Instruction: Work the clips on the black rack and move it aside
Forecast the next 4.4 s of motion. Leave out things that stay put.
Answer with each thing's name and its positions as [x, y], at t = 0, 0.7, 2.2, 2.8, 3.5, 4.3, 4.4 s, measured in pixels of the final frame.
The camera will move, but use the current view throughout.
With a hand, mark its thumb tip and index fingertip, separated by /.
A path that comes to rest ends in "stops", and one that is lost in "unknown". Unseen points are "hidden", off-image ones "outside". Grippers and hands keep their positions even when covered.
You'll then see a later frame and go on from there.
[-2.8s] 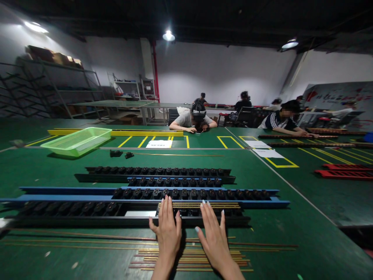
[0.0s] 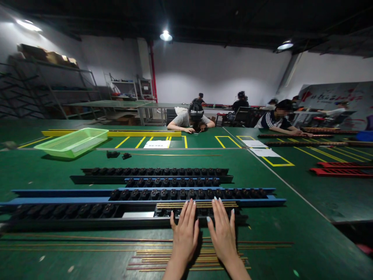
right hand: [209, 219]/[213, 201] [213, 216]/[216, 199] [220, 213]/[226, 197] [222, 213]/[230, 198] [213, 216]/[220, 200] [206, 220]/[213, 201] [206, 220]/[212, 202]

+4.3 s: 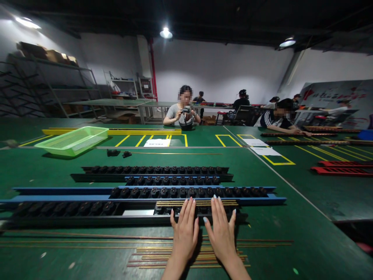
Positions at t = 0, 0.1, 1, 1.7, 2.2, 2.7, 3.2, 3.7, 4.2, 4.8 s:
left hand: [193, 219]/[196, 202] [193, 219]/[196, 202] [193, 219]/[196, 202] [192, 219]/[196, 202] [192, 219]/[196, 202] [194, 219]/[197, 203] [192, 219]/[194, 202] [190, 219]/[190, 202] [187, 216]/[186, 200] [180, 214]/[178, 198]
right hand: [205, 218]/[212, 200] [205, 218]/[211, 200] [200, 220]/[206, 201] [196, 222]/[199, 203] [195, 224]/[197, 204] unknown

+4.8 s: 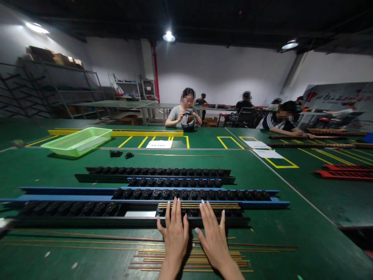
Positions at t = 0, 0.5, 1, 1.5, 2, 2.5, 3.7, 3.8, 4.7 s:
left hand: [183, 216]/[180, 201] [180, 215]/[177, 200] [177, 214]/[173, 199] [175, 214]/[171, 199] [176, 214]/[172, 200] [179, 215]/[177, 200] [190, 219]/[190, 202] [190, 219]/[190, 202] [195, 227]/[201, 207]

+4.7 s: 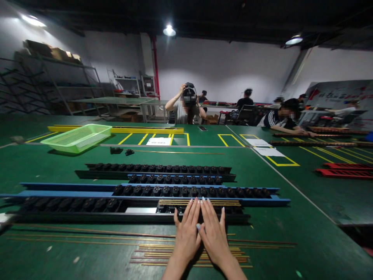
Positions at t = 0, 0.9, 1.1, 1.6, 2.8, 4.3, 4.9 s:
left hand: [196, 224]/[202, 204] [198, 220]/[201, 203] [198, 220]/[201, 203] [199, 220]/[201, 202] [197, 222]/[200, 203] [139, 211]/[115, 213] [139, 211]/[115, 213]

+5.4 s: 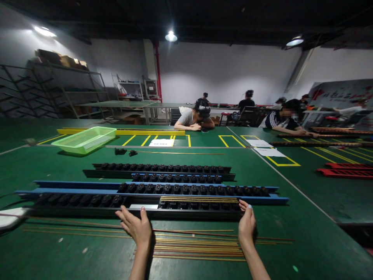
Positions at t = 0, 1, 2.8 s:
left hand: [143, 206]/[121, 207] [144, 205]/[121, 206] [101, 182]/[93, 181]
right hand: [249, 206]/[240, 202] [252, 202]/[250, 196] [252, 195]/[244, 183]

